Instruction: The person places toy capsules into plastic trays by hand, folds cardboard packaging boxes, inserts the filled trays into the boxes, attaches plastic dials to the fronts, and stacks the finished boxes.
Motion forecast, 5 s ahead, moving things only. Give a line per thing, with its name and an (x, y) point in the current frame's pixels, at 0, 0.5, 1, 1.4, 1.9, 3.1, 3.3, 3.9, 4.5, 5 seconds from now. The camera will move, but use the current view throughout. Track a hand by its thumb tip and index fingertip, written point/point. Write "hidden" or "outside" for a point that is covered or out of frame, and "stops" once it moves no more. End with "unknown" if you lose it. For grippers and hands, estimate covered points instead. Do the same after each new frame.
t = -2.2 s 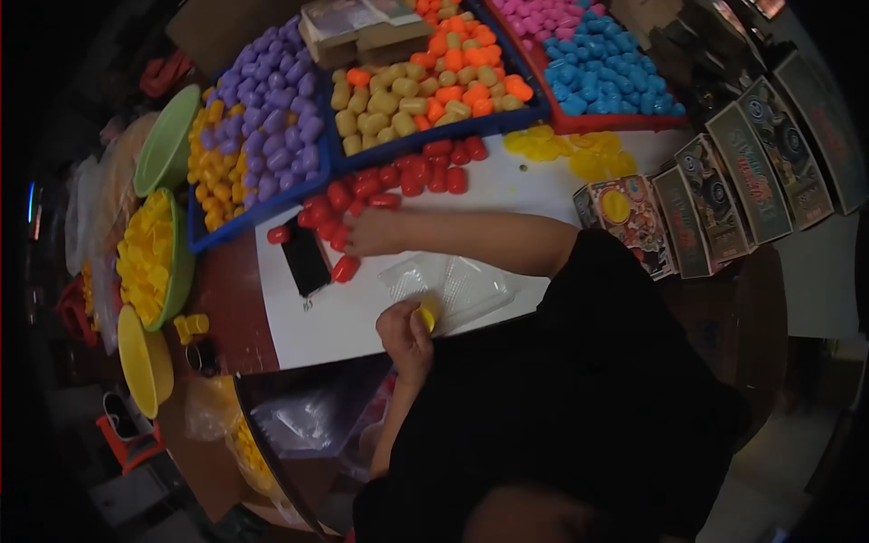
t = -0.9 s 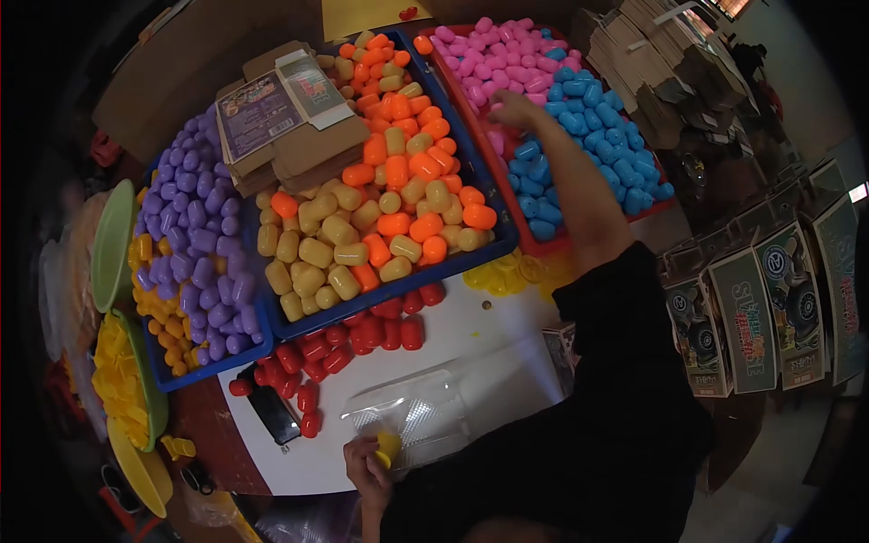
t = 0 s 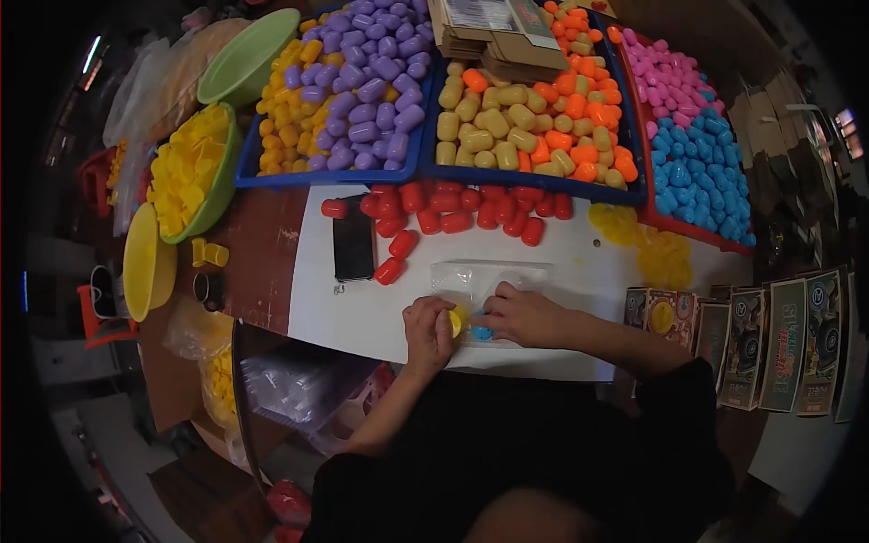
clear plastic tray: (489, 292) (489, 292) (489, 292) (489, 292) (489, 292) (489, 292) (489, 292) (453, 311) (450, 339) (450, 339)
red toy capsule: hidden (523, 329) (523, 329) (523, 329) (523, 329) (523, 329) (523, 329) (467, 335) stops
pink toy capsule: hidden (502, 325) (502, 325) (502, 325) (502, 325) (502, 325) (502, 325) (445, 330) stops
purple toy capsule: hidden hidden hidden (244, 170) (312, 240) (504, 280) (494, 284) (458, 291) stops
golden yellow toy capsule: hidden hidden hidden (246, 144) (316, 200) hidden hidden hidden (442, 315) (442, 315)
tan toy capsule: hidden hidden hidden (524, 114) hidden (559, 313) (525, 311) (484, 318) stops
orange toy capsule: hidden hidden hidden hidden (597, 110) (509, 322) (509, 322) (462, 314) stops
printed cardboard toy box: (496, 16) (496, 16) (496, 16) (496, 16) (496, 16) hidden hidden (494, 13) (579, 101) (617, 288)
left hand: (447, 312)/(450, 307) (353, 113)/(340, 91) (277, 153)/(266, 149) (239, 144)/(248, 135) (286, 200)/(317, 181) (511, 301)/(511, 273) (497, 307)/(500, 286) (472, 268)/(468, 242) (555, 174)/(512, 83) (593, 336)/(614, 260)
right hand: (496, 346)/(476, 321) (513, 359)/(500, 301) (571, 187)/(571, 150) (514, 127)/(517, 106) (590, 113)/(605, 100) (543, 324)/(555, 304) (515, 344)/(531, 307) (526, 42)/(566, 27) (634, 197)/(646, 166) (621, 333)/(676, 297)

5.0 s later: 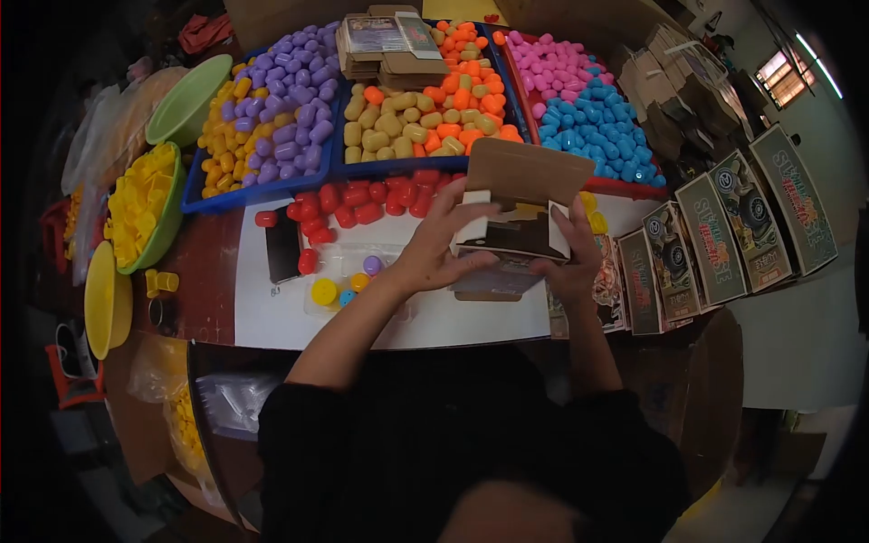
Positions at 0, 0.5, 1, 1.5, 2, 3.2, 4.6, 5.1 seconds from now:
blue toy capsule: (346, 297) (346, 297) (346, 297) hidden hidden (361, 306) hidden hidden
printed cardboard toy box: (513, 228) (518, 246) (510, 249) (510, 252) (484, 263) (429, 282) (437, 290) (437, 290)
yellow plastic dial: hidden hidden hidden hidden hidden hidden (503, 188) (485, 222)
left hand: (492, 262)/(483, 183) (502, 288)/(491, 218) (496, 285)/(501, 253) (428, 258)/(436, 244) (370, 311)/(391, 227) (324, 303)/(322, 304) (402, 341)/(410, 308) (403, 337)/(410, 301)
right hand: (522, 258)/(558, 206) (529, 285)/(548, 243) (518, 297)/(531, 205) (578, 267)/(592, 228) (442, 300)/(449, 271) (381, 312)/(384, 286) (497, 183)/(494, 180) (482, 227)/(485, 220)

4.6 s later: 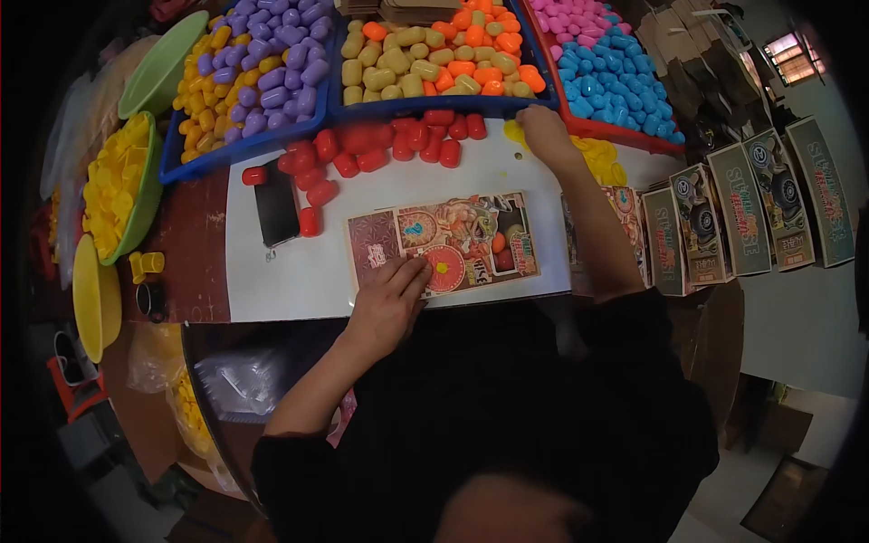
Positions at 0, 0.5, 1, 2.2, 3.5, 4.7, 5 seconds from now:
printed cardboard toy box: (459, 244) (459, 244) (459, 244) (471, 250) (538, 229) (624, 231) (630, 229)
yellow plastic dial: hidden (522, 172) (447, 264) (450, 264) hidden (665, 255) (665, 255)
yellow plastic dial: (516, 132) (500, 168) (514, 182) stops
left hand: (420, 304)/(429, 267) (421, 299)/(429, 259) (428, 294)/(417, 223) (372, 221)/(352, 195) (541, 290)/(566, 200) (272, 413)/(250, 414) (274, 410)/(275, 422)
right hand: (517, 126)/(512, 123) (508, 175)/(512, 167) (454, 285)/(454, 257) (451, 304)/(455, 264) (560, 264)/(573, 200) (548, 272)/(545, 272) (522, 279)/(518, 281)

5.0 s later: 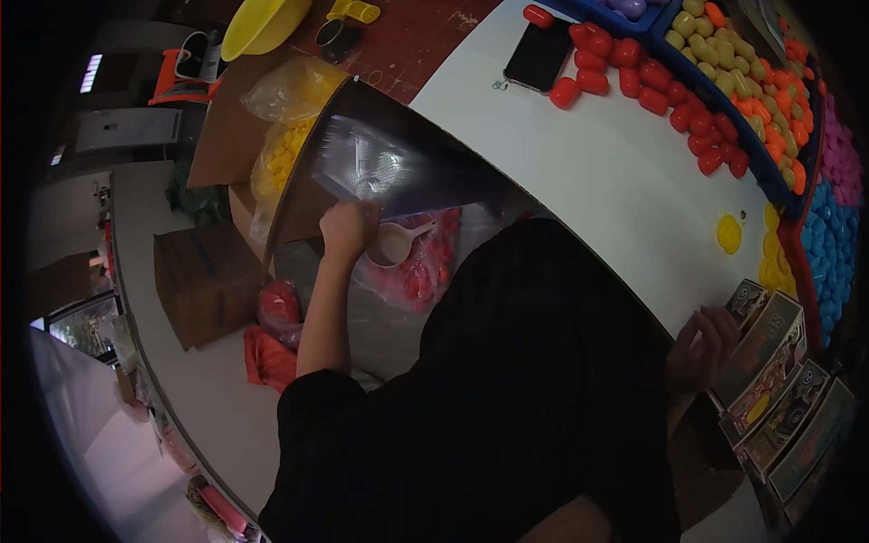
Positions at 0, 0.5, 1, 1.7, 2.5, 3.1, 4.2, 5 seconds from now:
clear plastic tray: (369, 166) (313, 121) (599, 210) (623, 164) stops
yellow plastic dispenser cup: (364, 11) (364, 11) (365, 9) (573, 186) (593, 207) (584, 195) (603, 161) (604, 154)
red toy capsule: hidden hidden hidden hidden (746, 145) hidden hidden (662, 203)
left hand: (375, 208)/(364, 219) (266, 170)/(287, 184) (392, 16)/outside (588, 160)/(598, 163) (605, 220)/(608, 195) (578, 188)/(596, 184) (601, 158)/(617, 149) (596, 9)/outside
right hand: (699, 313)/(700, 312) (670, 292)/(676, 286) (603, 272)/(608, 252) (606, 243)/(613, 230) (748, 139)/(757, 136) (810, 186)/(810, 169) (641, 202)/(636, 172) (629, 214)/(644, 154)

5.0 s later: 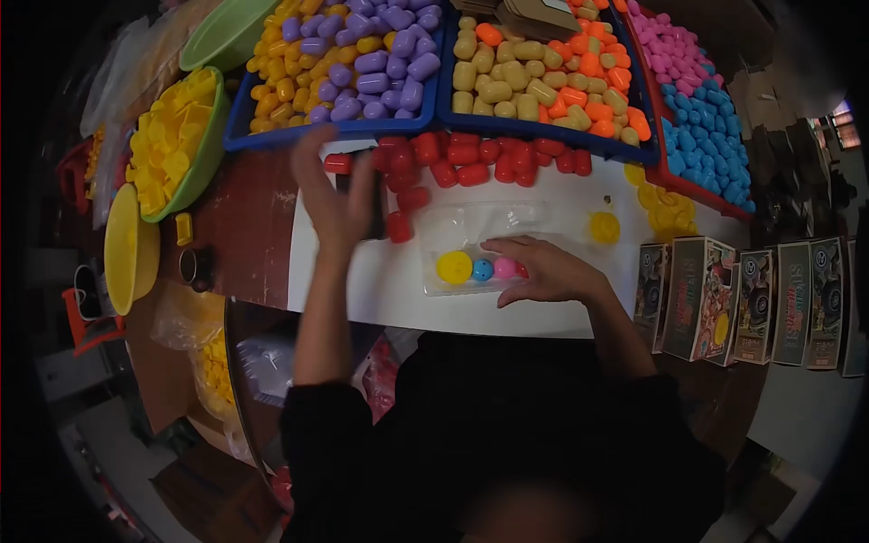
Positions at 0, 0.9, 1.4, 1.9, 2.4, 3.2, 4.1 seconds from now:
clear plastic tray: (482, 244) (482, 244) (482, 244) (482, 244) (482, 244) (466, 257) (447, 290)
yellow plastic dispenser cup: (455, 267) (455, 267) (455, 267) (455, 267) (455, 267) (413, 281) (404, 272)
red toy capsule: (523, 269) (523, 269) (523, 269) (523, 269) (523, 269) (494, 280) hidden
pink toy capsule: (504, 269) (504, 269) (504, 269) (504, 269) (504, 269) (465, 281) (461, 287)
blue toy capsule: (482, 270) (482, 270) (482, 270) (482, 270) (482, 270) (440, 280) (436, 286)
purple toy capsule: hidden (307, 54) (358, 109) (438, 202) (486, 218) (467, 242) (465, 249)
golden yellow toy capsule: hidden hidden (302, 90) (486, 249) (475, 253) (454, 260) (450, 267)
orange toy capsule: hidden (601, 111) (597, 174) (509, 245) (509, 245) (480, 261) (474, 268)
tan toy capsule: hidden hidden (623, 190) (554, 233) (536, 247) (512, 260) hidden
printed cardboard toy box: outside outside hidden hidden hidden outside (651, 279)
left hand: (372, 158)/(327, 127) (322, 83)/(311, 65) (317, 86)/(313, 75) (480, 209)/(477, 192) (504, 239)/(510, 207) (490, 216)/(482, 204) (573, 290)/(597, 224)
right hand: (502, 302)/(486, 244) (611, 108)/(612, 100) (595, 185)/(607, 157) (524, 235)/(533, 234) (531, 263)/(544, 232) (530, 7)/(559, 5) (676, 260)/(711, 223)

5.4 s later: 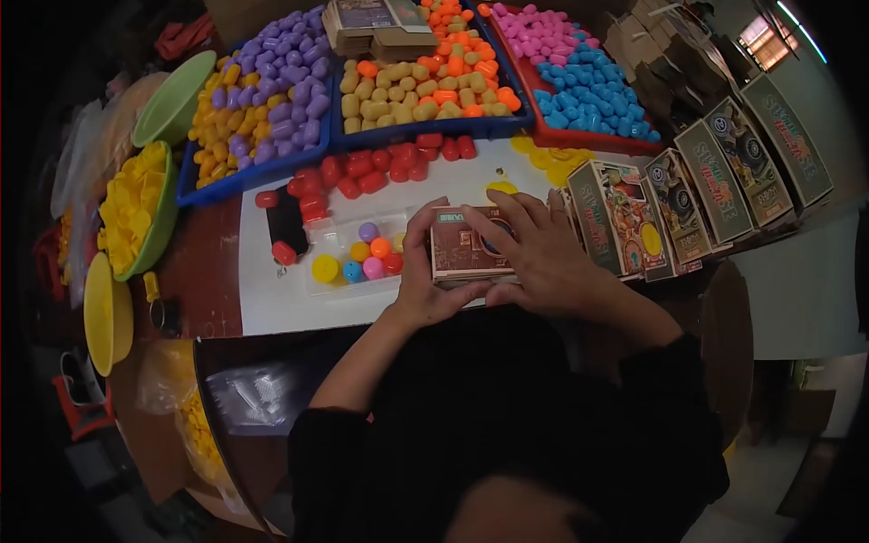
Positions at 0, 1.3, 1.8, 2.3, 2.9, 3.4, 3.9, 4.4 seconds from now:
yellow plastic dispenser cup: (326, 269) (326, 269) (336, 272) (346, 275) (364, 282) hidden hidden hidden
printed cardboard toy box: (475, 244) (482, 222) (470, 231) (412, 240) (409, 238) (420, 253) stops
left hand: (486, 287)/(435, 210) (411, 267)/(433, 216) (354, 291)/(369, 206) (364, 309)/(356, 218) (346, 286)/(353, 284) (372, 251)/(398, 263) (388, 243)/(406, 244) (323, 289)/(320, 275)
right hand: (487, 295)/(471, 211) (444, 264)/(448, 232) (441, 260)/(441, 248) (379, 275)/(379, 251) (379, 275)/(379, 258) (423, 294)/(407, 260) (428, 297)/(408, 253) (515, 177)/(515, 173)

